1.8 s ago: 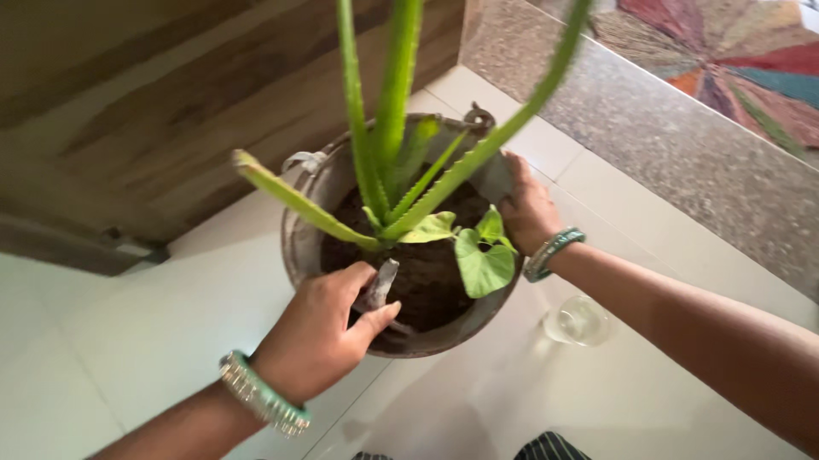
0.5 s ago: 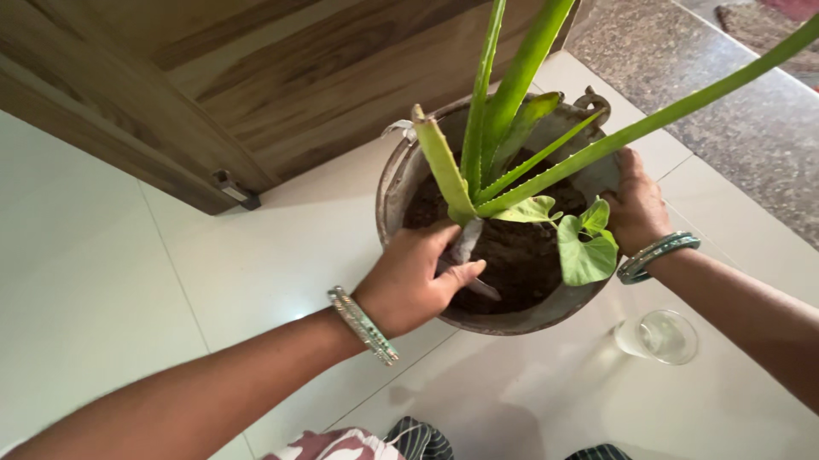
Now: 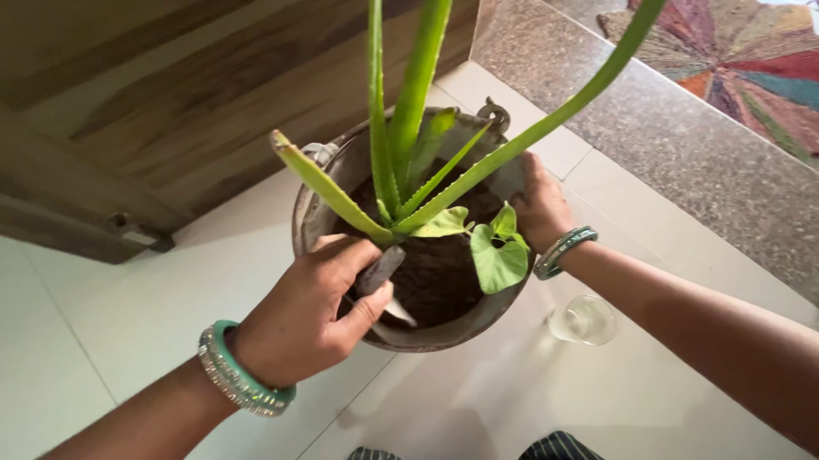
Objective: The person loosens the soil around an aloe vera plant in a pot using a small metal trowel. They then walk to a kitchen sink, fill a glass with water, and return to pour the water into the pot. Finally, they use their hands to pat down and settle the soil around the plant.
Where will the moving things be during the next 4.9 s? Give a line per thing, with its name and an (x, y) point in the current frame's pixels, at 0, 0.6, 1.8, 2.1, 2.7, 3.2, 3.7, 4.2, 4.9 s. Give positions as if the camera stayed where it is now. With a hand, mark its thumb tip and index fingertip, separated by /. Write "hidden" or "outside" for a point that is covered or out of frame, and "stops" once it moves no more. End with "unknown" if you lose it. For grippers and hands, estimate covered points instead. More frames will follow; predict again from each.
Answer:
grey cloth rag: (377, 275) (351, 250) (328, 213) (338, 159) (344, 138) (358, 126) (376, 122) (399, 96) (427, 106)
left hand: (382, 297)/(375, 277) (351, 268)/(350, 249) (326, 214)/(312, 177) (325, 177)/(324, 138) (337, 157)/(332, 122) (347, 125)/(362, 102) (388, 112)/(382, 110) (408, 101)/(400, 98) (412, 112)/(413, 103)
right hand: (519, 196)/(522, 150) (518, 199)/(524, 156) (517, 198)/(522, 155) (519, 199)/(521, 155) (520, 200)/(522, 158) (519, 198)/(524, 154) (508, 172)/(522, 120) (444, 147)/(438, 88) (451, 133)/(432, 86)

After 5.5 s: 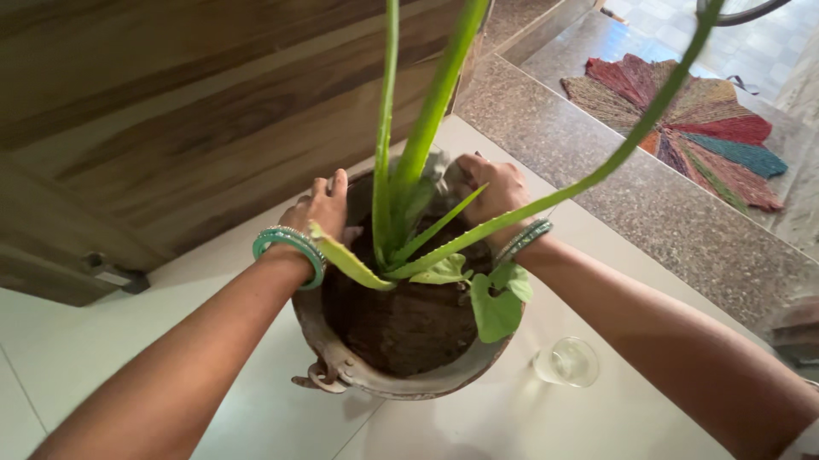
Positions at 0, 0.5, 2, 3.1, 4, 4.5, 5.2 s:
grey cloth rag: (436, 179) (457, 193) (468, 191) (476, 190) (490, 199) (475, 202) (476, 200)
left hand: (342, 239)/(336, 169) (350, 216)/(335, 169) (335, 223)/(321, 169) (308, 287)/(299, 285) (310, 280)/(286, 243) (309, 287)/(294, 262) (309, 300)/(298, 283)
right hand: (460, 183)/(457, 182) (483, 209)/(485, 184) (488, 204)/(478, 172) (476, 187)/(479, 188) (488, 203)/(491, 187) (476, 204)/(483, 207) (483, 202)/(481, 195)

